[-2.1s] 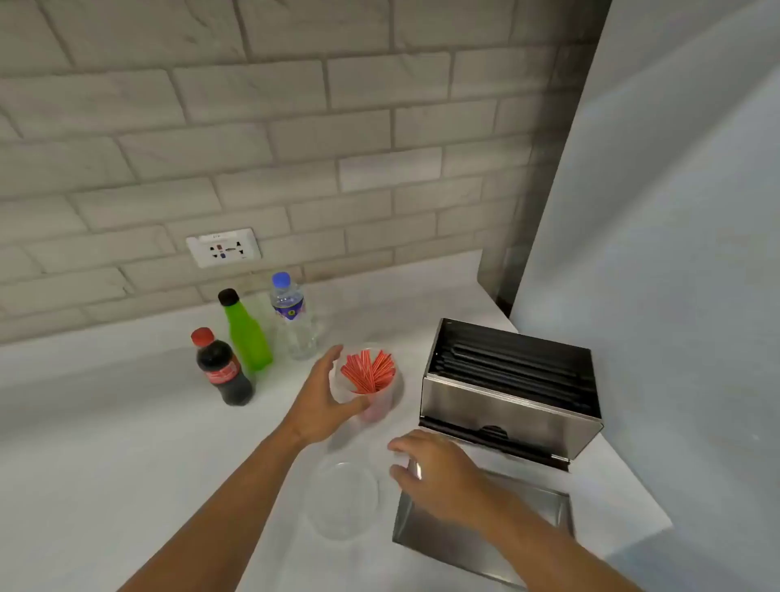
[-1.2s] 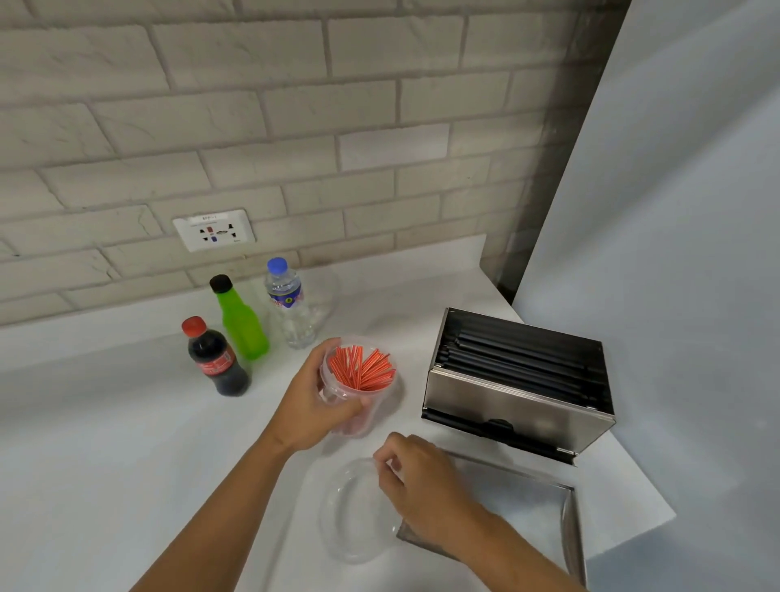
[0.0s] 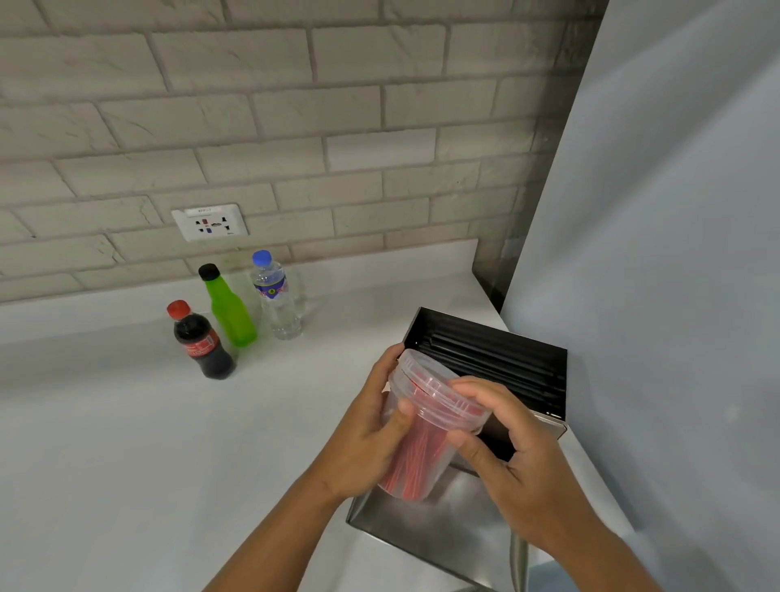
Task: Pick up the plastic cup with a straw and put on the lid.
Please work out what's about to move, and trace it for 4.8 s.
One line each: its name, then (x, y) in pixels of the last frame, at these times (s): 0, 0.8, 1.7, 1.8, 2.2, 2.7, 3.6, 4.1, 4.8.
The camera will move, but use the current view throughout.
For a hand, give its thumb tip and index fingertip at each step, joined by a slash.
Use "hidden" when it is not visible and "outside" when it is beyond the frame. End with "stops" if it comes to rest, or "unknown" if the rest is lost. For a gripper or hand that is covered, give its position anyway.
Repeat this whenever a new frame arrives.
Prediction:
clear plastic cup of red straws: (425, 437) (428, 426) (427, 424) (428, 415) (433, 390) (436, 392) (441, 395) (438, 406) (429, 429)
round clear plastic lid: (442, 387) (446, 369) (440, 368) (445, 359) (460, 353) (471, 362) (451, 342) (450, 360) (419, 376)
left hand: (416, 390)/(407, 340) (408, 352)/(419, 331) (410, 357)/(410, 329) (399, 354)/(402, 315) (393, 359)/(417, 356) (411, 350)/(430, 350) (438, 363)/(449, 353) (403, 373)/(429, 371) (422, 383)/(407, 349)
right hand: (457, 428)/(453, 382) (466, 402)/(459, 358) (465, 397)/(453, 361) (471, 391)/(461, 355) (478, 398)/(472, 364) (451, 377)/(451, 310) (446, 363)/(428, 302) (485, 338)/(464, 297) (481, 368)/(455, 336)

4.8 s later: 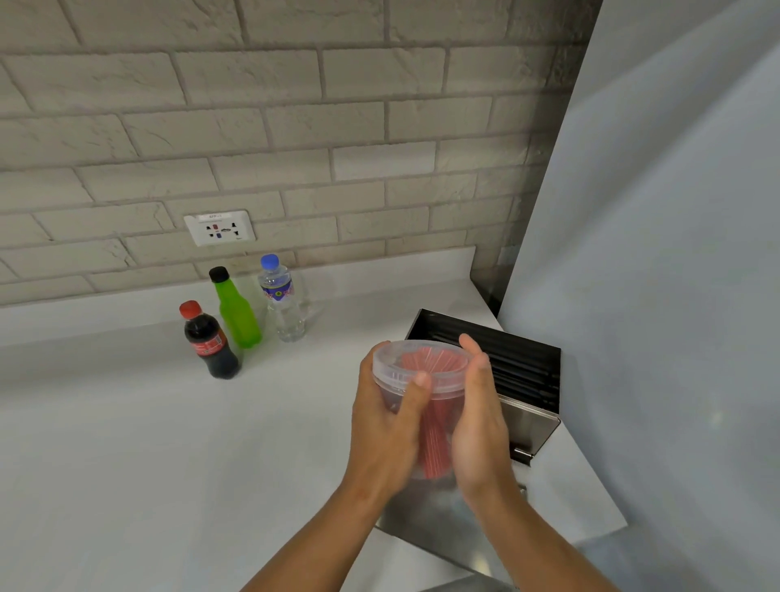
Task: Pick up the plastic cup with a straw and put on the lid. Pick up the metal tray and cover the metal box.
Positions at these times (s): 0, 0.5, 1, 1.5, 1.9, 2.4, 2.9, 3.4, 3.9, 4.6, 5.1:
clear plastic cup of red straws: (431, 415) (411, 405) (363, 393) (337, 389) (323, 394) (315, 387) stops
round clear plastic lid: (423, 365) (406, 359) (364, 364) (335, 373) (321, 380) (310, 378) stops
rectangular steel tray cover: (441, 522) (441, 522) (441, 522) (441, 522) (441, 522) (441, 522) (441, 522) (444, 511) (442, 492) (455, 384) (485, 323)
left hand: (427, 368)/(411, 341) (380, 355)/(386, 339) (341, 359)/(349, 335) (300, 366)/(322, 345) (290, 374)/(311, 359) (279, 365)/(279, 352) (360, 429)/(365, 417) (398, 469)/(385, 441) (366, 419)/(396, 430) (392, 360)/(380, 337) (419, 298)/(410, 308)
right hand: (479, 356)/(455, 330) (441, 363)/(443, 334) (402, 349)/(386, 380) (367, 360)/(354, 356) (345, 370)/(336, 365) (341, 388)/(361, 372) (486, 450)/(492, 439) (515, 508)/(523, 503) (531, 523)/(516, 502) (588, 417)/(525, 442) (568, 350)/(585, 318)

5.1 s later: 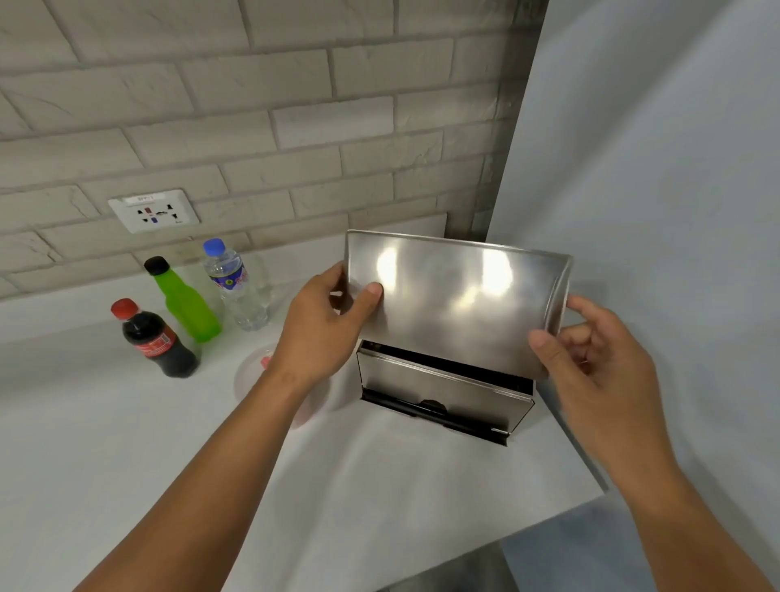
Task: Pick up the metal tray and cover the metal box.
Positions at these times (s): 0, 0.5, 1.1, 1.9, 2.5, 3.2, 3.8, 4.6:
rectangular steel tray cover: (452, 303) (445, 322) (450, 323) (450, 338) (457, 342) (450, 337) (450, 335) (470, 345)
left hand: (373, 283)/(367, 294) (389, 294)/(371, 321) (392, 295)/(392, 306) (413, 351)/(387, 300) (432, 378)/(426, 320) (465, 386)/(473, 333) (461, 391)/(490, 355) (467, 335)/(466, 308)
right hand: (538, 334)/(557, 297) (509, 325)/(516, 347) (504, 333)/(517, 316) (511, 365)/(534, 332) (500, 398)/(535, 341) (508, 400)/(512, 348) (512, 400)/(516, 352) (508, 345)/(511, 315)

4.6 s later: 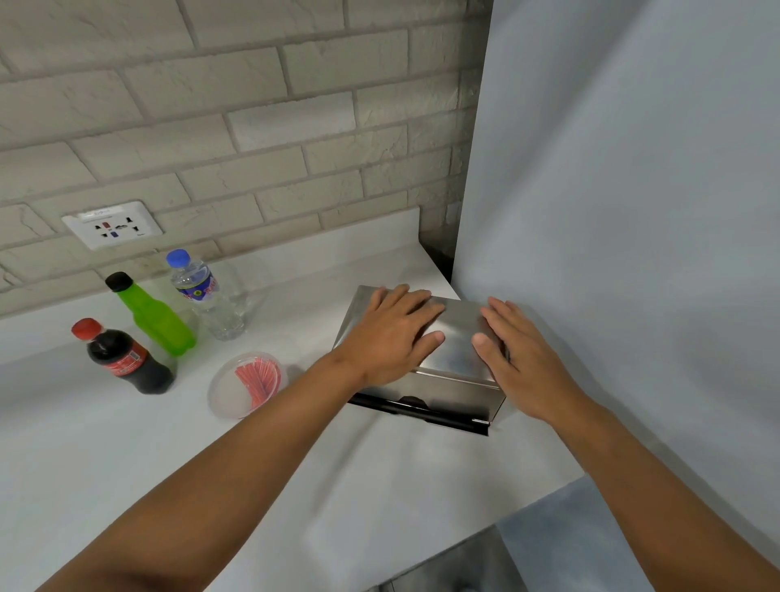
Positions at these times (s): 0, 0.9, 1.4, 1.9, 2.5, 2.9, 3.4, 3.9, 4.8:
rectangular steel tray cover: (445, 338) (424, 330) (426, 332) (420, 334) (415, 347) (416, 355) (415, 355) (407, 341) (374, 249)
steel straw dispenser box: (427, 393) (427, 393) (427, 393) (411, 385) (420, 408) (434, 423) (437, 422) (426, 400) (384, 293)
left hand: (438, 329)/(437, 302) (340, 329)/(341, 312) (342, 332)/(344, 315) (339, 333)/(342, 316) (340, 374)/(325, 347) (352, 401)/(328, 366) (389, 413)/(370, 363) (382, 396)/(364, 348) (354, 290)/(340, 256)
right hand: (478, 336)/(482, 306) (373, 312)/(368, 289) (367, 310)/(360, 289) (464, 350)/(478, 309) (455, 377)/(489, 314) (465, 381)/(484, 312) (456, 392)/(464, 327) (449, 373)/(457, 311) (405, 275)/(414, 231)

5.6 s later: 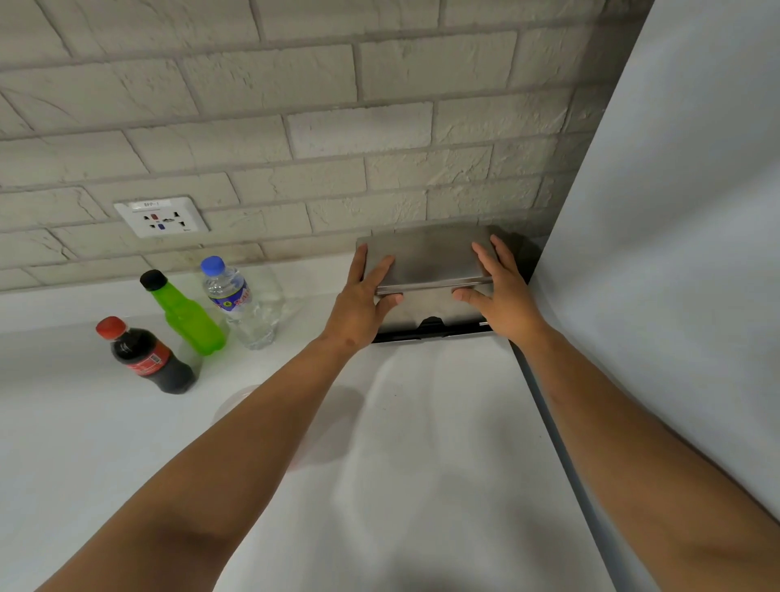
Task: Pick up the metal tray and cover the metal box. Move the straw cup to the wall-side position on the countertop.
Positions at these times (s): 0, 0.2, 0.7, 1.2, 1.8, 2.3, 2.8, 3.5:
clear plastic cup of red straws: (263, 437) (263, 437) (263, 437) (263, 437) (263, 437) (263, 437) (266, 425) (309, 344)
round clear plastic lid: (249, 422) (249, 422) (249, 422) (249, 422) (249, 422) (249, 422) (258, 414) (305, 330)
left hand: (398, 297)/(391, 258) (397, 297)/(390, 258) (385, 314)/(373, 270) (365, 438)/(365, 404) (223, 477)/(216, 438) (200, 472)/(211, 407) (221, 450)/(213, 400) (278, 354)/(272, 322)
right hand: (455, 292)/(473, 244) (454, 292)/(473, 243) (469, 313)/(482, 278) (458, 432)/(453, 398) (323, 510)/(325, 466) (252, 478)/(268, 430) (262, 460)/(275, 423) (303, 361)/(308, 352)

